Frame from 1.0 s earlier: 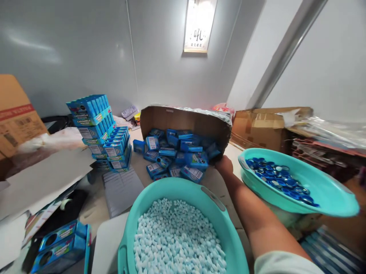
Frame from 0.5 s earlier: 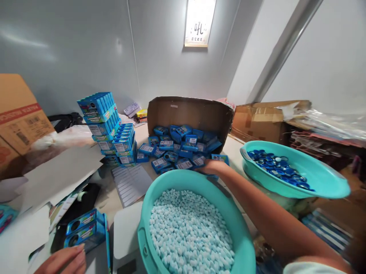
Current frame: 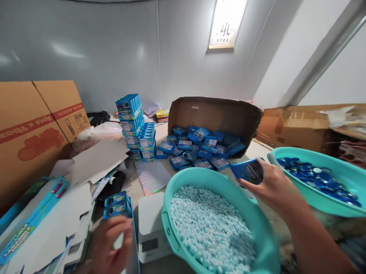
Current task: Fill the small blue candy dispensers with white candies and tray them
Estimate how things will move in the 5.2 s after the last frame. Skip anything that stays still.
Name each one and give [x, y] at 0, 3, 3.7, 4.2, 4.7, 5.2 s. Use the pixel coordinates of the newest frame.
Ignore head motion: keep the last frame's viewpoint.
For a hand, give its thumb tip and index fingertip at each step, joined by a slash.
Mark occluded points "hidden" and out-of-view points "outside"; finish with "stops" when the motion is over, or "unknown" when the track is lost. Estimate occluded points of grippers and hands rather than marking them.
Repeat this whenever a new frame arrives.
small blue candy dispenser: [248, 171] [199, 202] stops
left hand: [126, 225]/[130, 223] [192, 211]/[197, 196] [193, 212]/[198, 197] stops
right hand: [237, 175]/[250, 160] [220, 169]/[219, 170] [218, 171]/[217, 173] [218, 171]/[218, 176] [218, 170]/[218, 174] [219, 171]/[221, 182]

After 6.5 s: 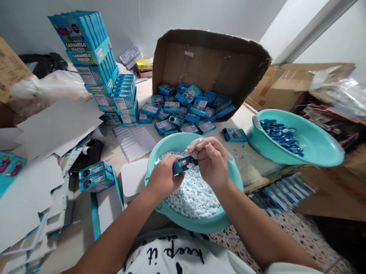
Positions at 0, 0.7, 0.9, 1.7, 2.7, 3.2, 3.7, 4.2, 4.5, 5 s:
small blue candy dispenser: [184, 164] [184, 163] [184, 162] [177, 159] [174, 156] [170, 155] [173, 156] [176, 157] [185, 165] [185, 165]
left hand: [180, 172]/[184, 160] [180, 171]/[183, 159] [180, 171]/[183, 159] [177, 165]/[177, 156] [176, 162]/[173, 154] [174, 160]/[169, 153] [175, 162]/[171, 154] [176, 166]/[175, 155] [179, 175]/[182, 163] [179, 175]/[183, 162]
right hand: [209, 143]/[198, 149] [208, 143]/[197, 152] [202, 144]/[192, 155] [183, 154]/[182, 157] [190, 145]/[185, 144] [175, 209]/[169, 172] [174, 192]/[168, 178] [186, 147]/[189, 150] [195, 135]/[198, 138] [195, 140]/[200, 145]

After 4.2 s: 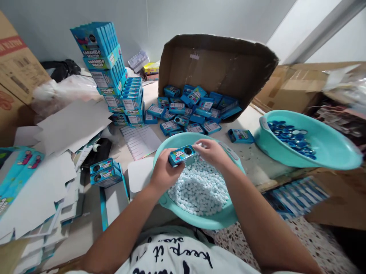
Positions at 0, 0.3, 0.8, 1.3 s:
small blue candy dispenser: [182, 155] [190, 164] stops
handful of white candies: hidden [204, 145] [199, 149] [196, 153]
left hand: [182, 164]/[181, 154] [185, 173]/[187, 161] stops
right hand: [191, 147]/[194, 150] [201, 134]/[204, 137] [200, 139]/[205, 144] [201, 133]/[199, 149]

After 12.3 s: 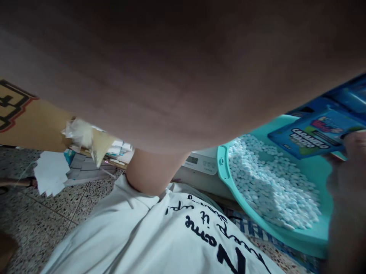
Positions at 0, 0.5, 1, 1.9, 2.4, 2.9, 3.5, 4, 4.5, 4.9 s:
small blue candy dispenser: hidden [321, 139] [324, 131] [214, 119] [210, 134] stops

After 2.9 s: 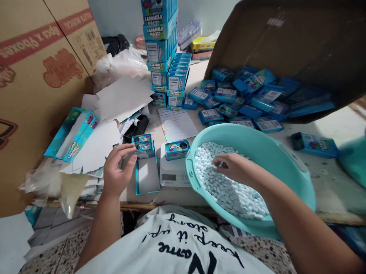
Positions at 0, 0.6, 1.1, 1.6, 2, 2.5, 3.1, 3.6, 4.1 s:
left hand: [135, 156]/[136, 150] [133, 155]/[135, 153] [172, 155]/[175, 155] [160, 161]/[163, 161] [154, 162]/[157, 161] [137, 156]/[139, 154] stops
right hand: [215, 169]/[216, 170] [230, 157]/[229, 158] [227, 162]/[230, 166] [217, 173]/[212, 160] [214, 177]/[210, 169] [217, 155]/[212, 155] [186, 144]/[182, 143] [182, 144]/[179, 145] [182, 143]/[177, 141]

